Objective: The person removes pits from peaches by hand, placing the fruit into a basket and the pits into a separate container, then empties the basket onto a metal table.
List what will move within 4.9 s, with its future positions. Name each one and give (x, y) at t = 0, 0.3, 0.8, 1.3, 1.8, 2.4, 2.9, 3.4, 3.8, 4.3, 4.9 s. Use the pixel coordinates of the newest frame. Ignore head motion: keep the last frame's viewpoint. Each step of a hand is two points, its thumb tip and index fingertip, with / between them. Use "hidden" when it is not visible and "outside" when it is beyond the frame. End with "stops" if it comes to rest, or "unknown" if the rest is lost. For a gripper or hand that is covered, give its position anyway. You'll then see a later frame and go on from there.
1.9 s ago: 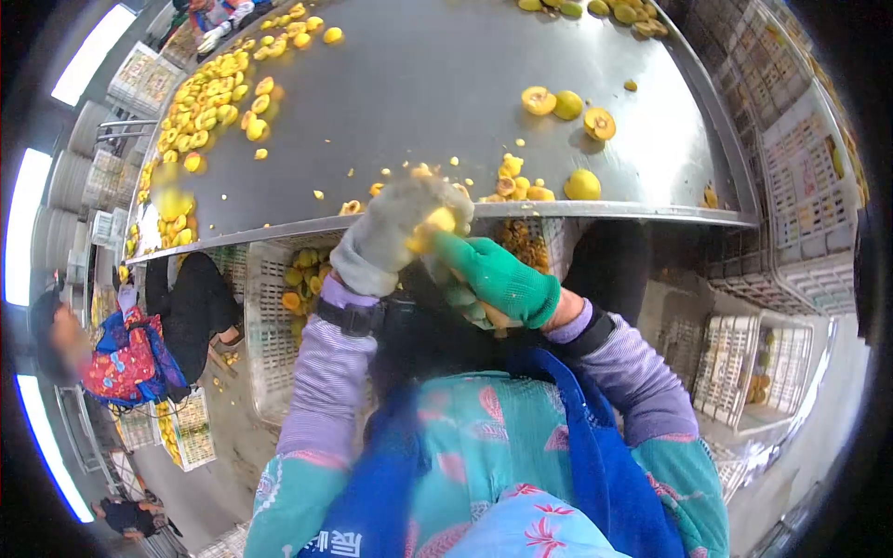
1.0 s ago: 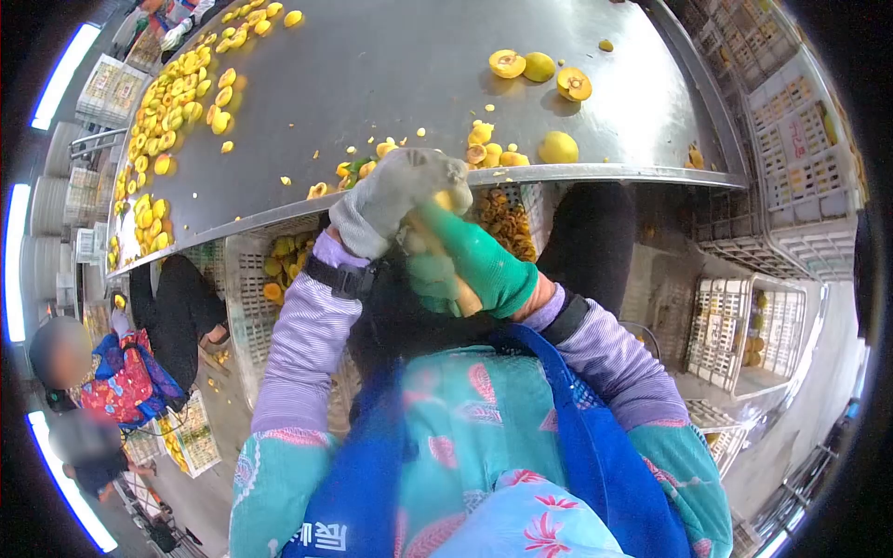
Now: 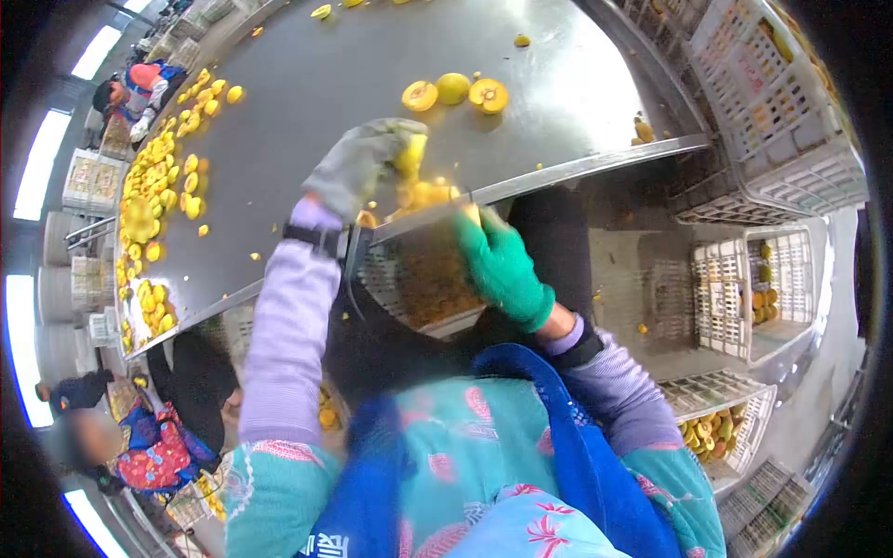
wooden-handled pitting knife: (472, 218) (443, 259) (391, 336) (373, 342) (375, 297) (457, 150) (435, 207) (410, 275) (391, 331) (382, 322) (426, 290)
yellow peach half: (410, 153) (370, 218) (361, 235) (354, 242) (260, 312) hidden hidden hidden hidden hidden hidden
yellow peach half: (420, 96) (420, 96) (420, 96) (420, 96) (420, 96) (384, 143) (341, 213) (350, 226) (364, 226) (364, 222) hidden
left hand: (408, 136)/(423, 137) (350, 194)/(382, 189) (341, 200)/(371, 209) (348, 218)/(357, 218) (261, 285)/(267, 282) (396, 159)/(402, 136) (286, 194)/(339, 174) (303, 199)/(351, 202) (350, 197)/(370, 217) (344, 196)/(366, 209) (425, 96)/(419, 65)
right hand: (455, 219)/(455, 231) (380, 245)/(390, 236) (352, 278)/(359, 265) (337, 255)/(343, 298) (358, 254)/(361, 292) (442, 160)/(433, 177) (363, 241)/(366, 223) (348, 275)/(358, 254) (356, 242)/(356, 293) (352, 241)/(347, 287) (413, 239)/(413, 284)

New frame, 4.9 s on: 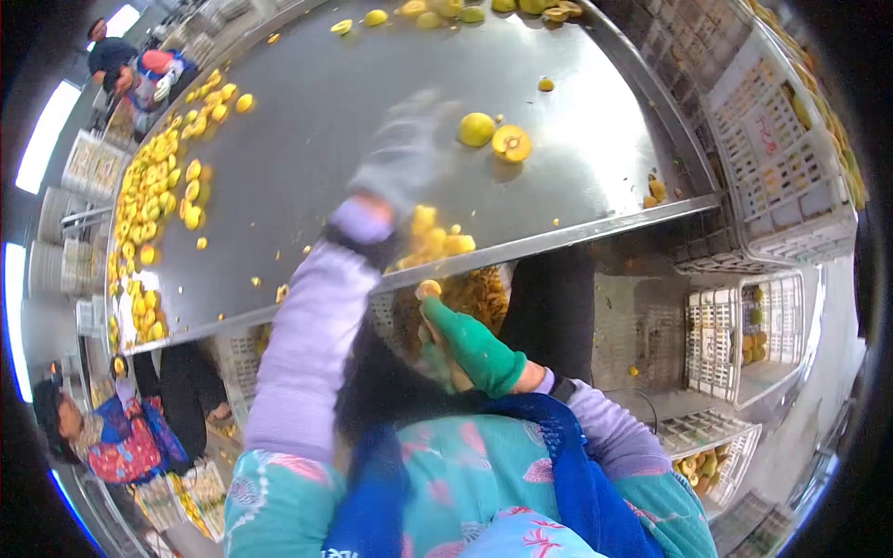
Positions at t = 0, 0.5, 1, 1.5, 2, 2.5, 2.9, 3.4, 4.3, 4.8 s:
wooden-handled pitting knife: (441, 346) (449, 318) (438, 343) (428, 366) (418, 388) (432, 372) (512, 340) hidden hidden hidden
yellow peach half: (477, 130) (383, 221) (353, 273) (379, 270) (407, 283) (262, 271) hidden hidden hidden hidden
yellow peach half: (512, 142) (512, 142) (512, 142) (512, 142) (512, 142) (512, 142) (515, 158) (368, 276) (399, 270) (399, 267)
left hand: (455, 145)/(451, 109) (367, 208)/(387, 199) (301, 269)/(352, 246) (349, 261)/(379, 251) (419, 269)/(415, 278) (279, 260)/(283, 256) (525, 155)/(520, 143) (365, 271)/(375, 238) (376, 255)/(391, 243) (386, 234)/(401, 240)
right hand: (432, 295)/(427, 338) (422, 264)/(420, 252) (372, 318)/(357, 295) (384, 322)/(371, 298) (398, 298)/(381, 344) (417, 315)/(412, 350) (525, 266)/(506, 292) (410, 309)/(412, 282) (396, 323)/(395, 323) (383, 317)/(362, 322)

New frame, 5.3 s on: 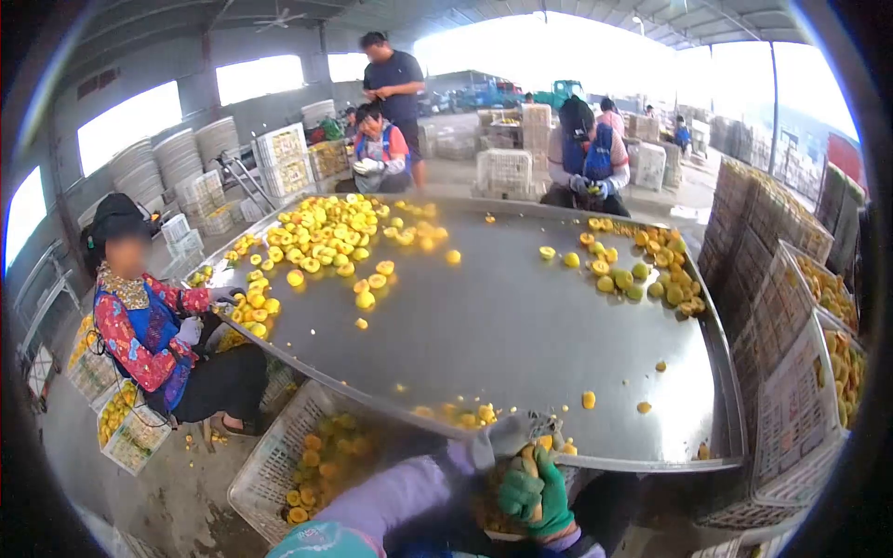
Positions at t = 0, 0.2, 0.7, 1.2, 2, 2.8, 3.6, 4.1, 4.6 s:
wooden-handled pitting knife: (532, 481) (514, 476) hidden hidden hidden hidden hidden hidden hidden
left hand: (542, 423)/(557, 430) (494, 414)/(508, 420) (450, 399)/(440, 402) (449, 407)/(438, 408) (397, 494)/(382, 488) unknown
right hand: (543, 444)/(523, 457) (527, 456)/(513, 464) (524, 503)/(519, 507) (652, 496)/(650, 494) unknown

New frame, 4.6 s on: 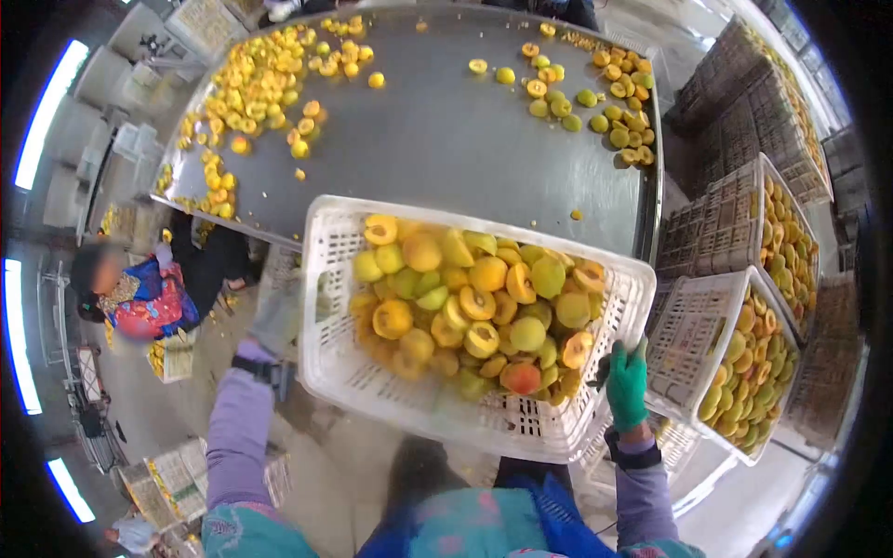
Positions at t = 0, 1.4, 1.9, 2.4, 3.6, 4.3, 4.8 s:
white plastic crate: (472, 328) (468, 216) (497, 162) (502, 86) (528, 536) (506, 506) (523, 468)
left hand: (293, 286)/(310, 291) (347, 234)/(351, 232) (355, 106)/(346, 101) (307, 14)/(311, 22) (363, 300)/(357, 284) (381, 272)/(380, 265) (389, 283)/(384, 266)
right hand: (618, 342)/(615, 337) (639, 220)/(624, 225) (616, 236)/(607, 241) (641, 240)/(632, 242) (592, 531)/(576, 542) (541, 536)/(534, 537) (567, 475)/(560, 477)

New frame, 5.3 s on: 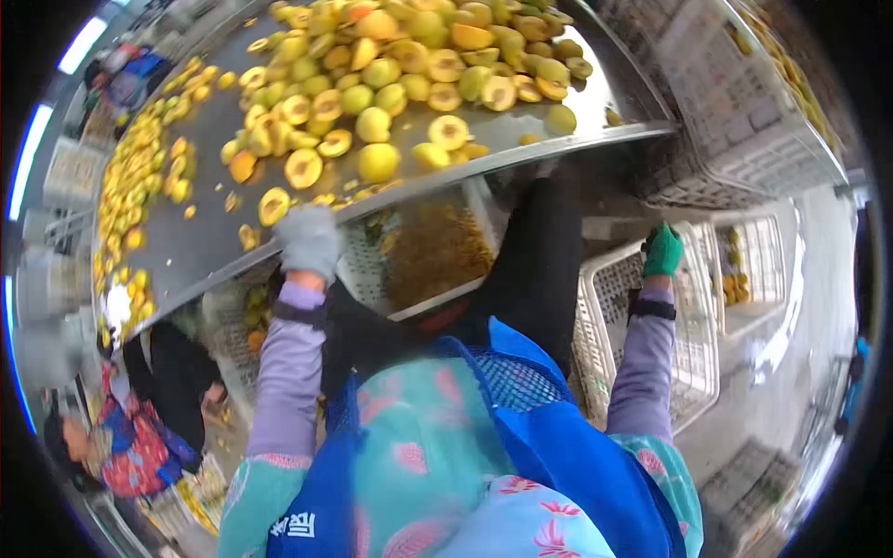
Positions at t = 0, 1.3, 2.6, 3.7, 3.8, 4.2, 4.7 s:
wooden-handled pitting knife: hidden hidden hidden hidden hidden (344, 281) (376, 262)
white plastic crate: (649, 332) hidden (640, 294) stops
yellow peach half: hidden (253, 199) (322, 195) (328, 203) (329, 206) (309, 211) hidden
left hand: (325, 224)/(320, 222) (292, 210)/(287, 201) (317, 202)/(309, 179) (311, 180)/(322, 178) (315, 178)/(329, 182) (288, 182)/(312, 188) (298, 163)/(277, 152)
right hand: (646, 233)/(652, 224) (398, 270)/(397, 266) (335, 225)/(350, 211) (320, 239)/(328, 231) (317, 233)/(325, 245) (303, 226)/(301, 262) (356, 247)/(370, 270)

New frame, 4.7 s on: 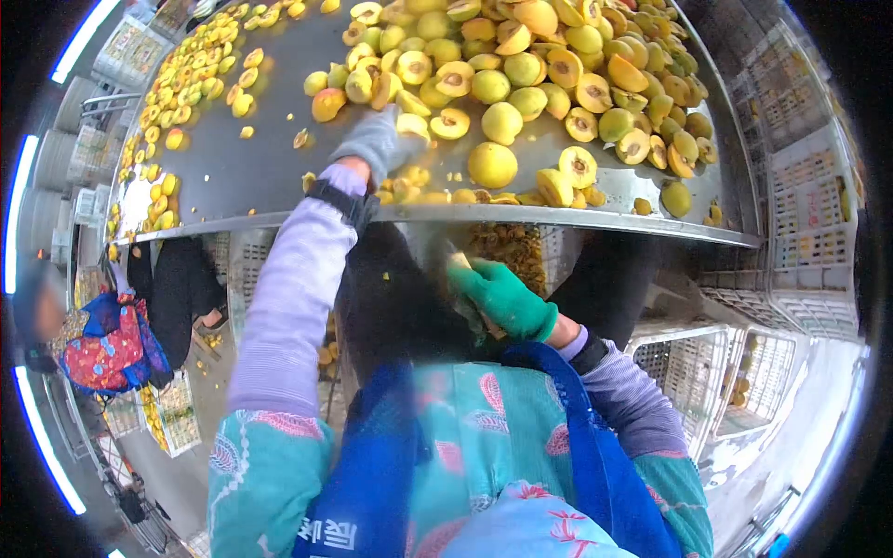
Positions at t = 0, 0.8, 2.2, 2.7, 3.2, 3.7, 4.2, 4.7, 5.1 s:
wooden-handled pitting knife: (472, 286) hidden (452, 292) (450, 299) (486, 294) (480, 184) (470, 230) (457, 287) (472, 310)
yellow peach half: (410, 130) (429, 183) (436, 191) (421, 198) (306, 255) hidden hidden hidden hidden
yellow peach half: (413, 103) (413, 103) (413, 103) (413, 103) (413, 103) (419, 126) (449, 190) (438, 195) (303, 247)
left hand: (409, 133)/(384, 109) (401, 136)/(438, 155) (444, 180)/(458, 156) (432, 182)/(440, 174) (323, 197)/(313, 200) (432, 129)/(432, 109) (448, 160)/(460, 166) (458, 171)/(464, 194) (279, 219)/(312, 219)
right hand: (457, 263)/(459, 290) (438, 231)/(437, 199) (431, 199)/(407, 237) (414, 214)/(408, 258) (469, 245)/(457, 284) (474, 216)/(469, 187) (441, 242)/(443, 214) (443, 212)/(429, 254) (452, 250)/(446, 287)

